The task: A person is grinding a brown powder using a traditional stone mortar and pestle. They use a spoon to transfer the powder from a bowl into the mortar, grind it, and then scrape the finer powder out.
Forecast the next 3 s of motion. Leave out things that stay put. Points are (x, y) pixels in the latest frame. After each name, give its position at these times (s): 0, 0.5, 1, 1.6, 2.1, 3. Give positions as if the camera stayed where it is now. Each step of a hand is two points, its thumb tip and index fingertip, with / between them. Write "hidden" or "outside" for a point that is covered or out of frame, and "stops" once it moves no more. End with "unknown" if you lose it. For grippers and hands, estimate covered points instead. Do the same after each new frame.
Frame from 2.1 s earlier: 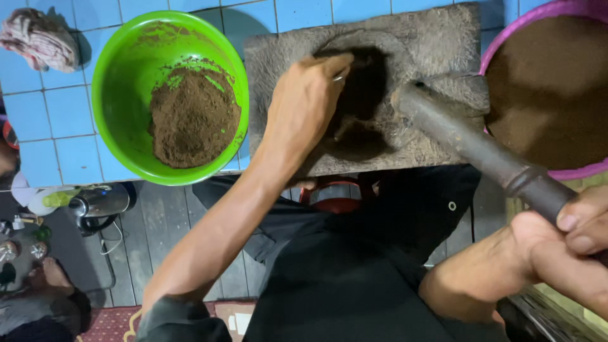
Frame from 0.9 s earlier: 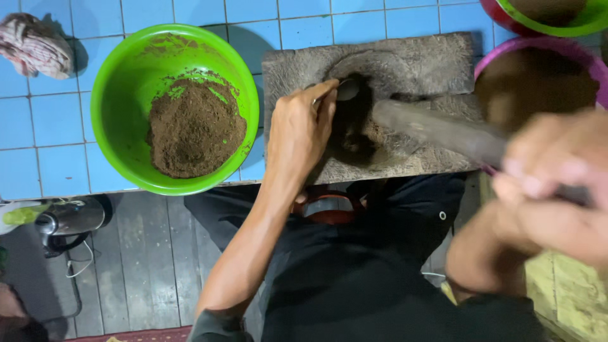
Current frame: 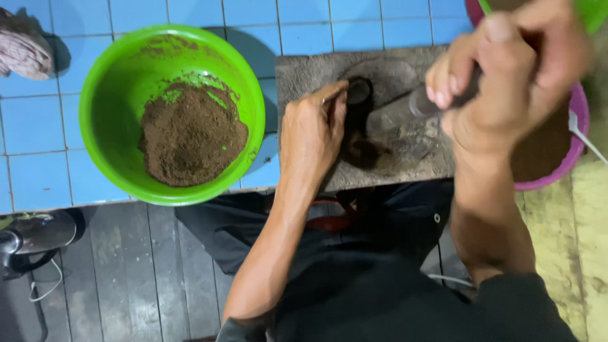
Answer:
long dark pestle: (423, 102) (435, 113) (426, 109) (431, 116) (430, 118) (488, 189)
small metal spoon: (342, 93) (343, 96) (341, 89) (343, 92) (344, 91) (371, 166)
left hand: (341, 97)/(348, 85) (342, 96)/(348, 83) (342, 97)/(349, 83) (344, 95)/(350, 84) (344, 96)/(349, 83) (366, 161)/(371, 160)
right hand: (495, 30)/(495, 52) (522, 52)/(516, 72) (496, 65)/(499, 83) (507, 74)/(505, 91) (518, 75)/(489, 100) (511, 225)/(545, 238)

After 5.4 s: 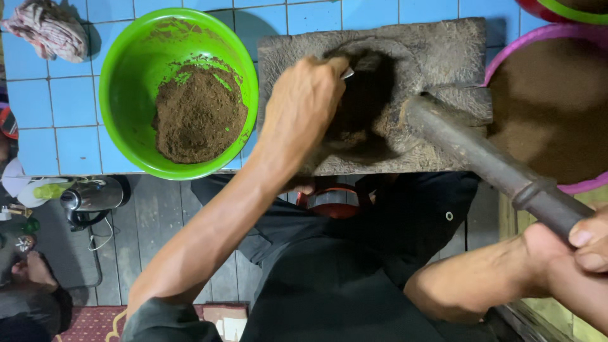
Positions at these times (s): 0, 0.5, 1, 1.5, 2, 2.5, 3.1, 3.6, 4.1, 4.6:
long dark pestle: hidden hidden (500, 166) (407, 120) (380, 116) (373, 99) (364, 80) (405, 93) (398, 103) (368, 87)
small metal spoon: (347, 74) (376, 111) (333, 96) (316, 78) (318, 84) (318, 81) (314, 71) stops
left hand: (328, 77)/(332, 89) (350, 109)/(356, 123) (333, 102)/(340, 87) (315, 81)/(324, 67) (316, 87)/(326, 76) (316, 85)/(326, 71) (313, 73)/(323, 64) stops

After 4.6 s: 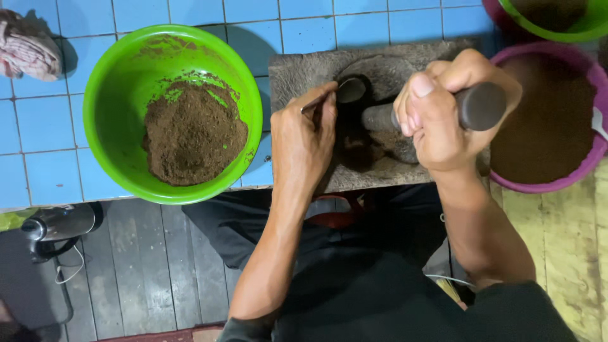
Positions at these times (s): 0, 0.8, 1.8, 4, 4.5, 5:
long dark pestle: (401, 117) (502, 196) (511, 199) (499, 194) (501, 189) (420, 134)
small metal spoon: (331, 95) (367, 119) (358, 104) (369, 127) (359, 112) (336, 100)
left hand: (330, 98)/(338, 88) (354, 123)/(358, 127) (363, 101)/(350, 100) (351, 134)/(371, 123) (354, 118)/(349, 124) (339, 103)/(345, 88)
right hand: (420, 77)/(433, 107) (503, 203)/(569, 251) (520, 221)/(581, 257) (512, 214)/(524, 242) (574, 232)/(574, 250) (457, 123)/(474, 138)

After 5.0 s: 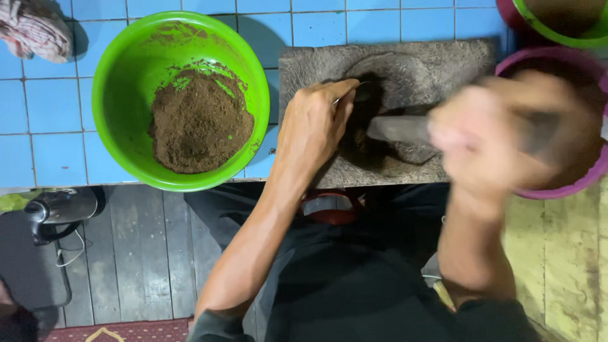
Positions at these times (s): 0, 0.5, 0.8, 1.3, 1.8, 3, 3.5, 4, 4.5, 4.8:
long dark pestle: (432, 130) (429, 108) (416, 113) (435, 105) (414, 119) (520, 189) (532, 197) (512, 192) (516, 196) (520, 197)
small metal spoon: (348, 94) (345, 88) (344, 93) (343, 83) (345, 89) (368, 130) (394, 119) (366, 149) (365, 125) (384, 116)
left hand: (350, 98)/(357, 83) (346, 92)/(354, 80) (344, 94)/(354, 81) (343, 89)/(353, 78) (345, 87)/(353, 75) (356, 138)/(353, 145) (389, 124)/(396, 119) (364, 149)/(375, 143) (353, 136)/(351, 138) (368, 109)/(381, 117)
right hand: (471, 120)/(487, 136) (552, 74)/(507, 84) (463, 68)/(482, 86) (573, 114)/(465, 111) (448, 77)/(461, 103) (536, 227)/(539, 244) (553, 207)/(563, 262) (547, 224)/(553, 262) (584, 234)/(579, 262) outside/(598, 268)

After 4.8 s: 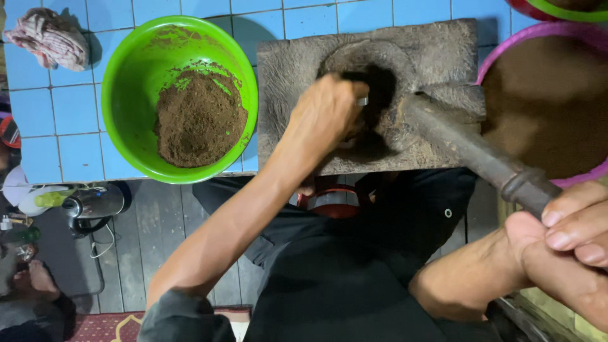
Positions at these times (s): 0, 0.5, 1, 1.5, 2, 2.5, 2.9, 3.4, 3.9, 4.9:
long dark pestle: (508, 180) (421, 118) (384, 79) (395, 80) (402, 65) (368, 85) (381, 88) (404, 119) (499, 179) (499, 179)
small metal spoon: (362, 102) (319, 86) (317, 84) (320, 78) (312, 75) (311, 72) (310, 75) (316, 97) (337, 136) (357, 117)
left hand: (345, 95)/(359, 102) (321, 88)/(328, 76) (317, 87)/(325, 67) (322, 80)/(330, 64) (313, 68)/(326, 67) (310, 71)/(321, 58) (310, 71)/(321, 61) (306, 101)/(329, 65) (329, 137)/(342, 139) (341, 114)/(361, 115)
right hand: outside/(591, 253) (541, 168)/(473, 161) (404, 28)/(428, 39) (397, 48)/(421, 55) outside/(464, 22) (384, 33)/(405, 58) (402, 47)/(417, 74) (449, 108)/(442, 151) (514, 212)/(523, 233) (491, 201)/(546, 245)

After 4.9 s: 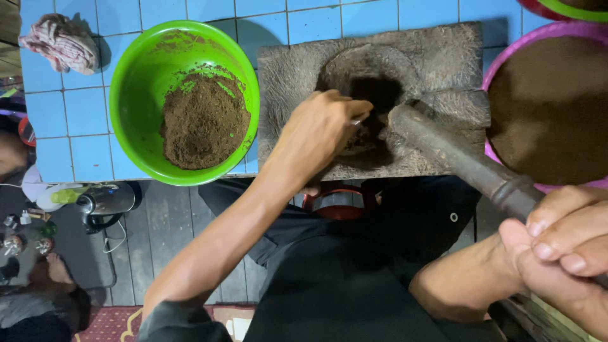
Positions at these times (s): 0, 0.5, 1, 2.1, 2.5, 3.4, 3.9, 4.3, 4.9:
long dark pestle: (502, 187) (502, 188) (380, 105) (358, 92) (367, 99) (357, 111) (345, 113) (366, 110) (405, 127)
small metal spoon: (356, 122) (351, 114) (323, 90) (317, 86) (317, 83) (321, 85) (317, 83) (319, 83) (312, 75)
left hand: (340, 119)/(361, 120) (339, 108)/(353, 113) (328, 91)/(336, 78) (318, 83)/(328, 76) (317, 82)/(327, 73) (322, 82)/(331, 73) (320, 80)/(328, 70) (318, 83)/(327, 72) (315, 76)/(321, 63)
right hand: (492, 210)/(548, 257) (499, 238)/(579, 252) (403, 56)/(424, 64) (372, 30)/(383, 48) (383, 46)/(392, 101) (364, 64)/(393, 79) (355, 75)/(362, 100) (383, 69)/(398, 97) (481, 104)/(464, 129)

